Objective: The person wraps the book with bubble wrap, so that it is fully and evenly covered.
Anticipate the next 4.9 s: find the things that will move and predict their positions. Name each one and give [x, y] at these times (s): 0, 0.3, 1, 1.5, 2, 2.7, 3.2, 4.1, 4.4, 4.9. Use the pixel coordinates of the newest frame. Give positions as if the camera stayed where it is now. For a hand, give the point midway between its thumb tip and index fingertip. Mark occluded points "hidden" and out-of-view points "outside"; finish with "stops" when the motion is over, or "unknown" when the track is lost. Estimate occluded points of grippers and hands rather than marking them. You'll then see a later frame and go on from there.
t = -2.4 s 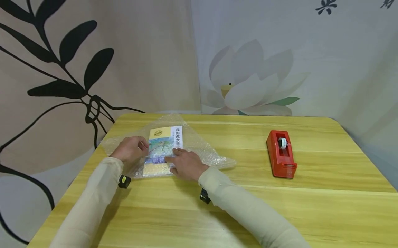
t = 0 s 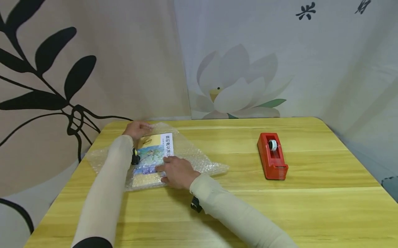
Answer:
left hand: [148, 129] [148, 130] [149, 141] [150, 148] [154, 153] stops
right hand: [155, 175] [155, 175] [155, 175] [155, 175] [155, 175] [166, 171] [198, 163] [205, 157] [187, 165] [172, 160]

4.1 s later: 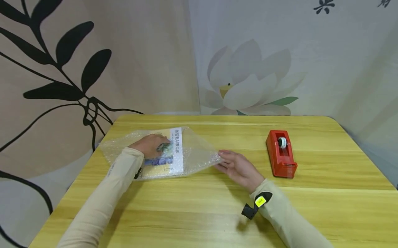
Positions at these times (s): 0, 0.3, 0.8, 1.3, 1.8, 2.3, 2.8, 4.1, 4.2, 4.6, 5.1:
clear bubble wrap sheet: [165, 152] [165, 153] [161, 152] [154, 153] stops
left hand: [163, 147] [163, 147] [163, 148] [159, 143] [162, 144] [159, 156] [160, 157] [159, 155] [159, 154] [160, 154] [146, 142]
right hand: [212, 152] [195, 159] [180, 153] [168, 162] [157, 167] [156, 167] [161, 167] [160, 160] stops

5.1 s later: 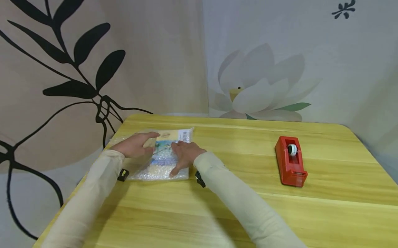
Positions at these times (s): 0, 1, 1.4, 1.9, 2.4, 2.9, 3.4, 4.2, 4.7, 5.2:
clear bubble wrap sheet: [160, 154] [156, 154] [157, 154] [157, 153] [160, 152] [166, 153] [168, 155] [169, 154] stops
left hand: [154, 142] [120, 147] [128, 145] [129, 142] [138, 138] [158, 140] [170, 147] [168, 154] stops
right hand: [167, 160] [167, 158] [167, 158] [168, 158] [168, 158] [168, 158] [168, 160] [169, 165] [187, 168] [248, 162]

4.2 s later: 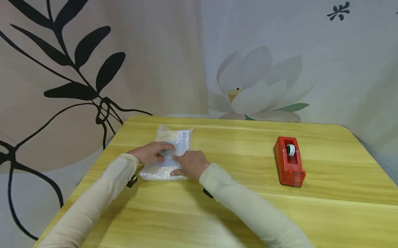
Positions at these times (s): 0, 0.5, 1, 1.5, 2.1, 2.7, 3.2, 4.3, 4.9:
piece of clear tape: hidden hidden hidden hidden hidden hidden hidden [296, 171] [296, 188]
right hand: [168, 165] [186, 168] [247, 161] [297, 174] [292, 175] [292, 176] [294, 177] [294, 178] [293, 191]

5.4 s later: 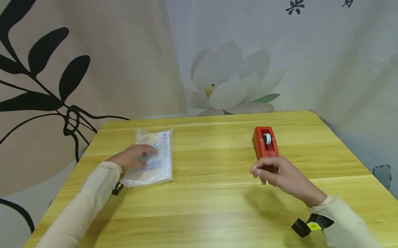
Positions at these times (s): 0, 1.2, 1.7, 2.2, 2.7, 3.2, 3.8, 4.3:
piece of clear tape: [251, 172] [181, 155] [167, 153] [157, 151] stops
right hand: [249, 172] [181, 157] [165, 155] [157, 153] [156, 155] [156, 160] stops

